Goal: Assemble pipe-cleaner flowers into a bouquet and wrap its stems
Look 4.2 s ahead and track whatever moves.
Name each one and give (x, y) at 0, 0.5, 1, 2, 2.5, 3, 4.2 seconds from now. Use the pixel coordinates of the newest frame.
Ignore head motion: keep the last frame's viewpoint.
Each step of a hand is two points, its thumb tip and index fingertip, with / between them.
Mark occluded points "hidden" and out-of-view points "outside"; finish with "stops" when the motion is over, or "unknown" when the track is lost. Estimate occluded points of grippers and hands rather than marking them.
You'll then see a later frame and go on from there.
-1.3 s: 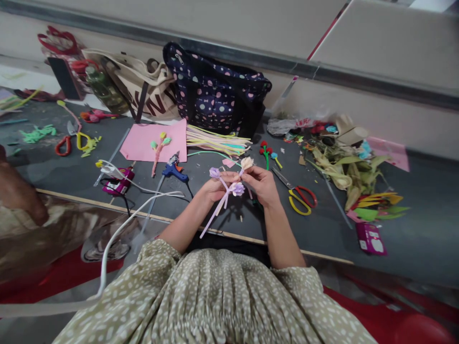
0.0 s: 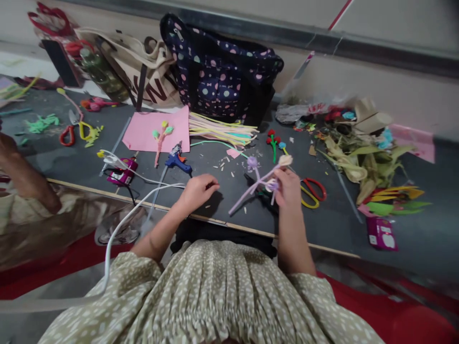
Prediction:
bunch of purple and cream pipe-cleaner flowers: (261, 182) (272, 192) (281, 194) (276, 196) (265, 191) (243, 166) (231, 172)
left hand: (219, 186)/(218, 188) (217, 194)/(216, 195) (245, 199)/(248, 196) (247, 202)/(244, 202) (218, 167)/(220, 164) (242, 160)/(243, 159) (240, 164)/(237, 166)
right hand: (274, 170)/(276, 172) (287, 180)/(287, 185) (297, 183)/(295, 190) (292, 185)/(291, 190) (277, 179)/(279, 182) (245, 156)/(246, 156) (241, 162)/(240, 161)

